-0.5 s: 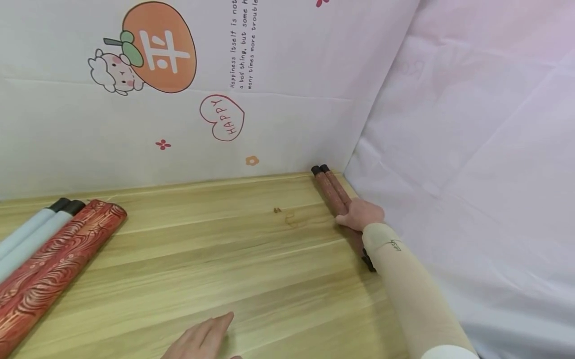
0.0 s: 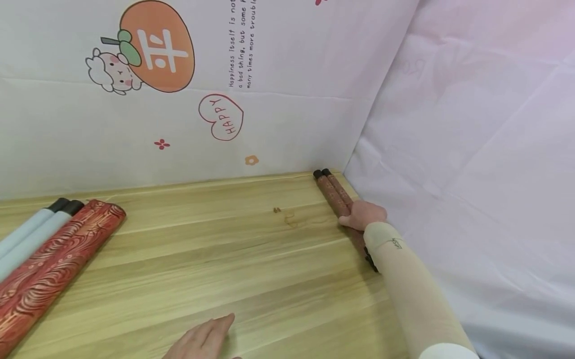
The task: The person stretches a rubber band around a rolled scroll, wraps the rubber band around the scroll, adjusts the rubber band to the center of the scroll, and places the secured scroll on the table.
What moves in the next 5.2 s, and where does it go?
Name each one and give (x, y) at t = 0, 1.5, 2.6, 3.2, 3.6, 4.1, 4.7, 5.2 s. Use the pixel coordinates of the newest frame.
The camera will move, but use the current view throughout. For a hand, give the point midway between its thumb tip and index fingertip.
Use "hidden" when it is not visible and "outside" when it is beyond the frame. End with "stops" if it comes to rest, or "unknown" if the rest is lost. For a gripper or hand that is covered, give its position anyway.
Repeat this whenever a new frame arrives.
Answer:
tan rubber band: (277, 210) (277, 210) hidden hidden (261, 214) (219, 242) (204, 262) (186, 287)
left hand: (246, 337) (244, 336) (214, 313) (212, 306) (207, 302) (197, 278) (206, 272) (202, 284)
right hand: (354, 222) (338, 209) (281, 211) (283, 213) (270, 214) (228, 241) (199, 280) (204, 281)

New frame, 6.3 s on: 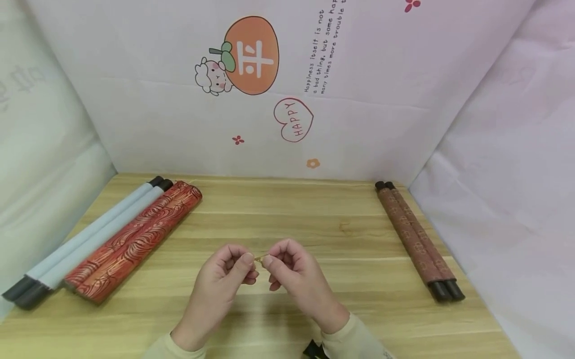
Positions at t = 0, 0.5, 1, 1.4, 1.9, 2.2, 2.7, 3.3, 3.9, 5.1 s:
left hand: (257, 257) (263, 257) (263, 252) (268, 253) (268, 249) (264, 251) (265, 250) (263, 263) (266, 262) (262, 255)

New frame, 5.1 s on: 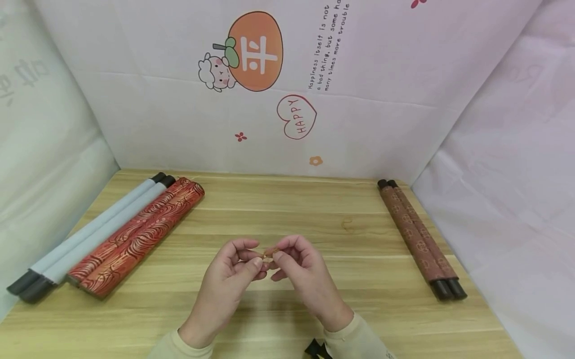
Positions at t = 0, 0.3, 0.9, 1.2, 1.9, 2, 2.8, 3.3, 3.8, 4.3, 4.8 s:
tan rubber band: (268, 256) (265, 255) (262, 261) (267, 261) (264, 263) (261, 259) (279, 261) (274, 262) (274, 271) (278, 261) (281, 259)
left hand: (265, 252) (256, 245) (264, 247) (268, 252) (256, 242) (256, 243) (271, 254) (277, 263) (275, 263) (280, 267) (263, 257)
right hand: (280, 252) (280, 254) (271, 260) (280, 255) (278, 261) (282, 259) (287, 253) (290, 255) (291, 253) (279, 250) (280, 249)

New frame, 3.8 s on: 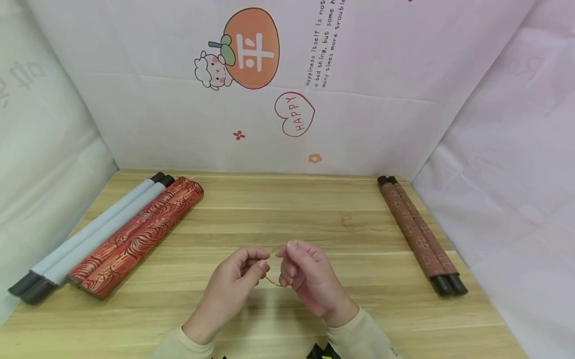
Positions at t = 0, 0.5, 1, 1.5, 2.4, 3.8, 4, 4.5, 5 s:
tan rubber band: (272, 269) (276, 259) (280, 257) (284, 259) stops
left hand: (273, 261) (279, 265) (261, 256) (191, 225) (165, 228) (167, 236) stops
right hand: (289, 251) (277, 248) (278, 248) (282, 243) stops

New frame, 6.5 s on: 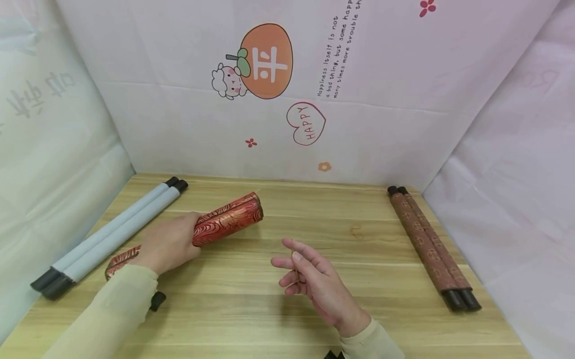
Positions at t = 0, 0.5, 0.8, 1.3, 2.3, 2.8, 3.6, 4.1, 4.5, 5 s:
tan rubber band: (294, 266) (298, 262) (304, 256) (311, 254) (312, 248) (324, 252) (306, 259) (304, 266) stops
red and gold scroll: (185, 237) (196, 242) (200, 246) (204, 253) (213, 260) (210, 258) (216, 266) (223, 269) (231, 271) (235, 275)
left hand: (204, 235) (215, 241) (220, 245) (224, 250) (234, 256) (230, 255) (237, 264) (241, 268) (243, 270) (251, 273)
right hand: (293, 248) (296, 246) (303, 242) (310, 238) (311, 238) (323, 236) (300, 254) (296, 266) (301, 268) (302, 262)

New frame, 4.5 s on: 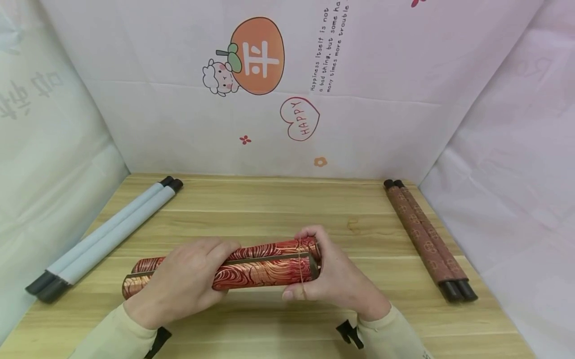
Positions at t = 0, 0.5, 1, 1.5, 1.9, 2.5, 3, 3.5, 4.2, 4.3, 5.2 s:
tan rubber band: (300, 264) (299, 261) (294, 257) (290, 262) (286, 260) (284, 249) (265, 265) (274, 264) (258, 271) (258, 274) (298, 279)
red and gold scroll: (225, 269) (229, 272) (239, 279) (241, 282) (242, 280) (231, 267) (236, 270) (229, 266) (220, 260) (220, 260) (227, 273)
left hand: (238, 268) (245, 271) (273, 267) (281, 269) (277, 264) (263, 242) (267, 245) (259, 242) (248, 235) (247, 236) (249, 256)
right hand: (295, 264) (296, 258) (297, 258) (295, 261) (299, 248) (296, 284) (276, 315) (297, 302) (306, 337) (307, 348) (345, 268)

